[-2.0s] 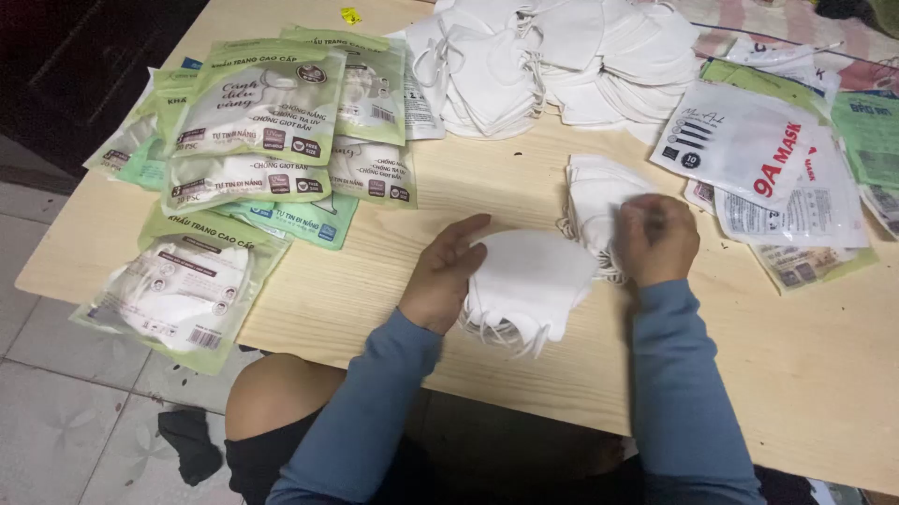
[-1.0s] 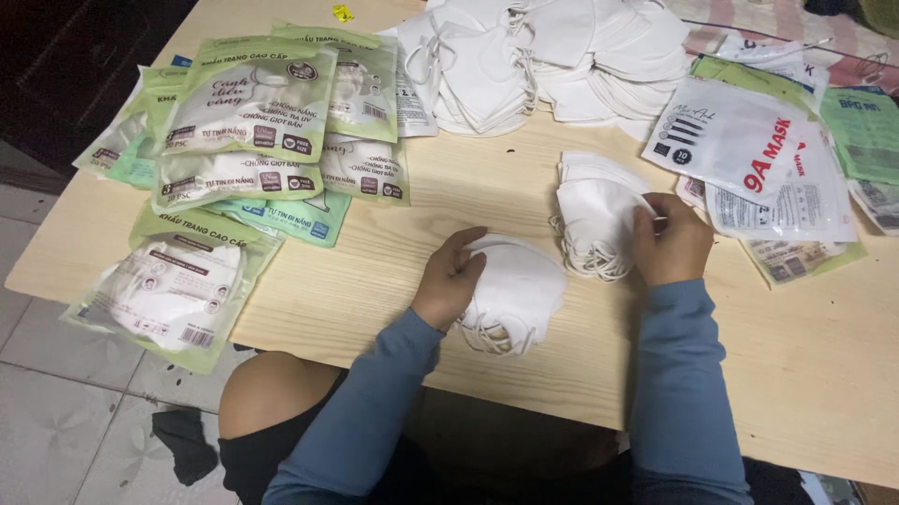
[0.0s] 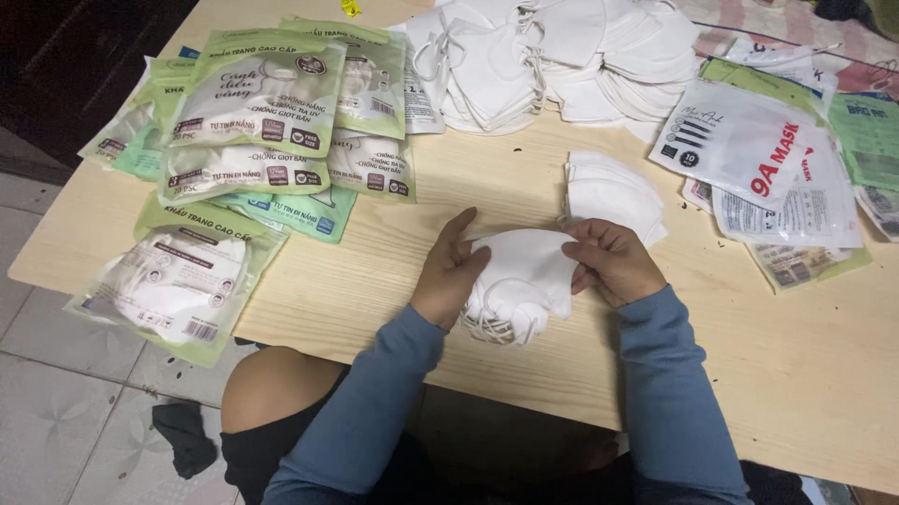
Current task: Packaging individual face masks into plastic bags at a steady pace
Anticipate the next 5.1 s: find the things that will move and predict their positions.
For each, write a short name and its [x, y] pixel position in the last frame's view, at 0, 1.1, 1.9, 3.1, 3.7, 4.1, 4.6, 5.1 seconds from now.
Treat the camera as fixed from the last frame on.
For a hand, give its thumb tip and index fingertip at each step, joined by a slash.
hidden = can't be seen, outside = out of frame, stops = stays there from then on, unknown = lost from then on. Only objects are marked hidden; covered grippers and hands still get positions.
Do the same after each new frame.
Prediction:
thick stack of white masks: [514, 290] [508, 290] [519, 293] [505, 259] [505, 260] [507, 262] [508, 260] [497, 258]
white folded mask: hidden hidden hidden hidden [610, 214] [608, 214] [610, 215] [549, 258]
left hand: [485, 251]/[470, 213] [487, 244]/[496, 222] [497, 270]/[516, 263] [485, 239]/[497, 224] [488, 244]/[500, 232] [492, 246]/[503, 233] [494, 247]/[503, 235] [475, 221]/[494, 227]
right hand: [563, 246]/[565, 239] [511, 275]/[520, 233] [608, 218]/[648, 183] [633, 224]/[660, 192] [650, 216]/[655, 204] [640, 217]/[651, 207] [636, 222]/[639, 212] [585, 246]/[582, 229]

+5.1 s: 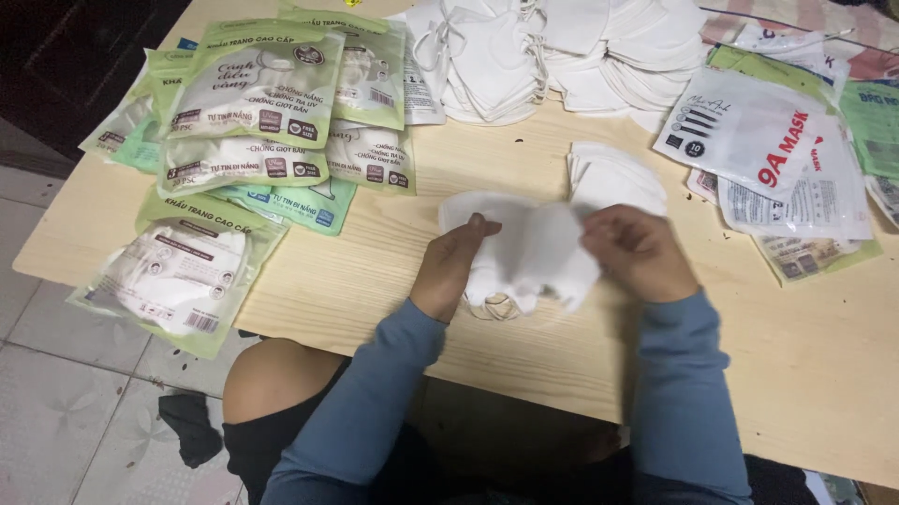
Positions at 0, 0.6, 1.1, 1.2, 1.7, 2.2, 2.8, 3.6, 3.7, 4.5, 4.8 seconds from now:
white folded mask: [551, 252] [516, 264] hidden hidden hidden hidden hidden hidden hidden hidden hidden
white folded mask: hidden [609, 204] [614, 195] [619, 202] [516, 264] [523, 266] hidden hidden hidden hidden hidden
white folded mask: hidden hidden hidden hidden hidden [607, 212] [617, 228] [525, 263] [521, 262] hidden hidden
white folded mask: hidden hidden hidden hidden hidden hidden hidden [608, 211] [607, 211] [526, 252] [523, 255]
left hand: [475, 215]/[495, 222] [486, 229]/[489, 226] [489, 230]/[490, 229] [487, 231]/[489, 230] [490, 217]/[495, 226] [484, 237]/[483, 225] [488, 233]/[497, 227] [494, 232]/[494, 227] [493, 233]/[490, 228] [474, 227]/[491, 219] [484, 221]/[498, 217]
right hand: [587, 240]/[585, 223] [625, 219]/[633, 200] [641, 212]/[640, 204] [640, 220]/[642, 203] [544, 266]/[543, 256] [617, 229]/[629, 207] [630, 231]/[631, 214] [617, 230]/[628, 208] [618, 229]/[628, 207] [559, 258]/[555, 247] [542, 261]/[545, 252]

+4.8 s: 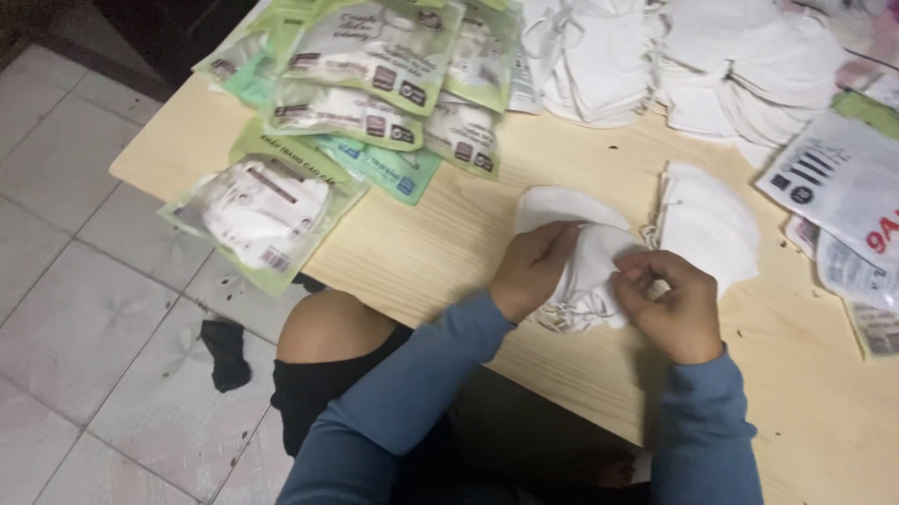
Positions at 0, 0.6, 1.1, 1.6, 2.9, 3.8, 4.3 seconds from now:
thick stack of white masks: [576, 255] [578, 260] [575, 262] [569, 256] [572, 258] [563, 250] [552, 248]
white folded mask: hidden hidden [694, 234] [637, 279] [588, 267] hidden hidden
white folded mask: hidden hidden hidden hidden [690, 222] [715, 231] [559, 262]
left hand: [574, 221]/[583, 220] [563, 224]/[581, 216] [566, 231]/[573, 224] [561, 229]/[565, 226] [560, 235]/[567, 226] [546, 227]/[553, 221] [531, 221]/[543, 224]
right hand: [618, 274]/[623, 266] [683, 247]/[682, 242] [703, 254]/[709, 247] [658, 279]/[664, 271] [691, 248]/[696, 240] [729, 236]/[733, 235] [586, 272]/[585, 266]

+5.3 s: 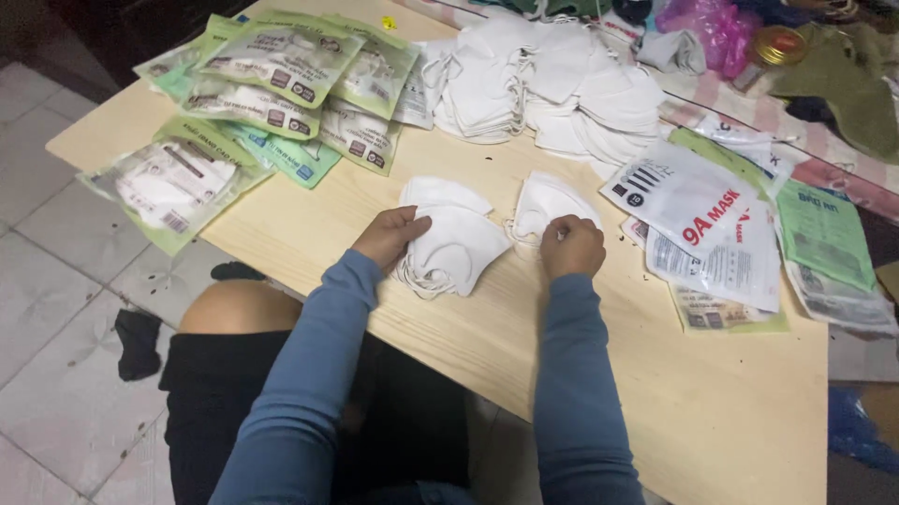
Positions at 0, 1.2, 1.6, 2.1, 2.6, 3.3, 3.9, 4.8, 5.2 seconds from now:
thick stack of white masks: [449, 236] [450, 239] [454, 240] [470, 213] [465, 213] [472, 213] [468, 211] stops
white folded mask: [551, 208] [459, 245] hidden hidden hidden hidden hidden hidden hidden
white folded mask: hidden hidden [553, 215] [555, 213] [501, 212] [482, 222] hidden hidden hidden
white folded mask: hidden hidden hidden hidden hidden [550, 200] [571, 203] [472, 226] hidden
left hand: [433, 221]/[439, 216] [434, 225]/[440, 220] [440, 223]/[444, 220] [456, 193]/[461, 189] [449, 192]/[448, 193] [458, 198]/[465, 184] [457, 202]/[468, 197] [451, 192]/[454, 192] [446, 186]/[455, 186]
right hand: [555, 229]/[555, 228] [509, 226]/[512, 224] [545, 243]/[563, 227] [565, 236]/[574, 232] [527, 224]/[526, 220] [555, 224]/[562, 218] [571, 227]/[576, 222] [557, 239]/[570, 231] [576, 227]/[580, 229]

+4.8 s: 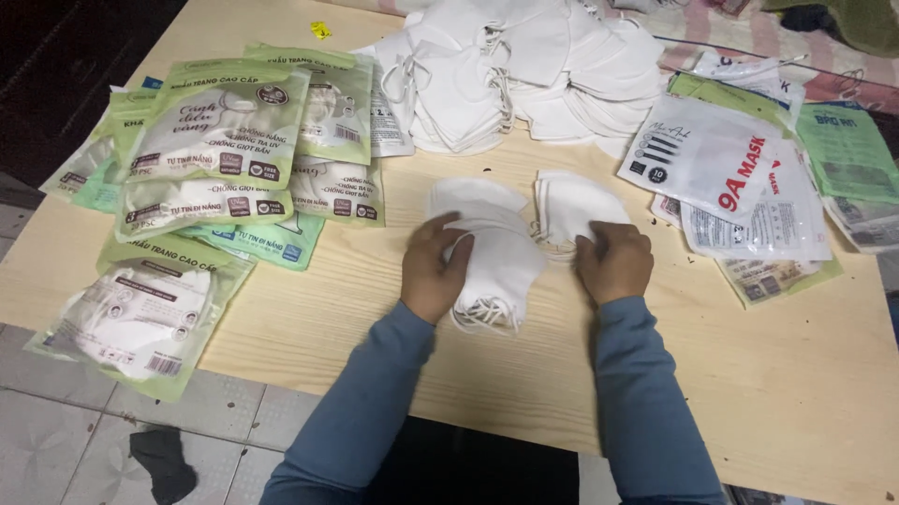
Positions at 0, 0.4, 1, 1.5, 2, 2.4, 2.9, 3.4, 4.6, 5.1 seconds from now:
white folded mask: [579, 208] [596, 202] [503, 255] [497, 256] hidden hidden hidden hidden hidden hidden
white folded mask: hidden hidden hidden [577, 206] [578, 208] [524, 234] [499, 251] hidden hidden hidden
white folded mask: hidden hidden hidden hidden hidden hidden [573, 205] [576, 202] [505, 253] hidden
white folded mask: hidden hidden hidden hidden hidden hidden hidden hidden [578, 197] [553, 203]
left hand: [468, 236]/[468, 231] [462, 233]/[468, 226] [451, 227]/[470, 229] [462, 228]/[473, 224] [462, 233]/[474, 231] [452, 229]/[464, 226] [458, 230]/[468, 222] [454, 244]/[462, 208] [469, 236]/[471, 225] [455, 225]/[467, 219]
right hand: [583, 238]/[594, 225] [607, 226]/[611, 226] [512, 277]/[518, 274] [528, 265]/[529, 257] [582, 237]/[589, 230] [567, 262]/[563, 252] [508, 275]/[507, 271] [579, 236]/[586, 227] [576, 236]/[582, 216] [576, 238]/[575, 242]

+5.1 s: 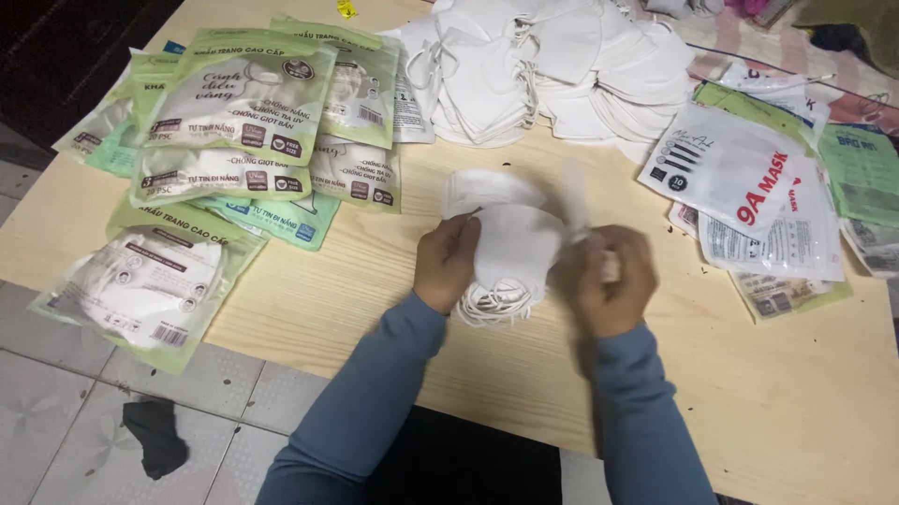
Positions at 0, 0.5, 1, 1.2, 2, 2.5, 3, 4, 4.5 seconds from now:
thick stack of white masks: [506, 247] [496, 247] [466, 245] [491, 225] [596, 217] [600, 211] stops
thin bunch of white masks: hidden hidden [338, 203] [366, 201] [511, 269] [512, 271] [492, 269] [512, 275] [509, 275]
white folded mask: [576, 203] [510, 239] hidden hidden hidden hidden hidden hidden hidden
white folded mask: hidden hidden hidden hidden hidden [606, 221] [554, 262] [517, 274] [514, 274]
left hand: [474, 218]/[485, 213] [475, 216]/[483, 213] [342, 195]/[362, 177] [360, 203]/[386, 175] [486, 229]/[484, 223] [492, 235]/[498, 224] [489, 234]/[496, 224] [493, 241]/[499, 228] [489, 241]/[500, 231]
right hand: [596, 240]/[594, 245] [512, 283]/[509, 276] [462, 290]/[464, 252] [447, 265]/[442, 241] [599, 232]/[649, 192] [629, 222]/[641, 206] [593, 239]/[599, 233] [602, 237]/[655, 203] [613, 230]/[643, 218]

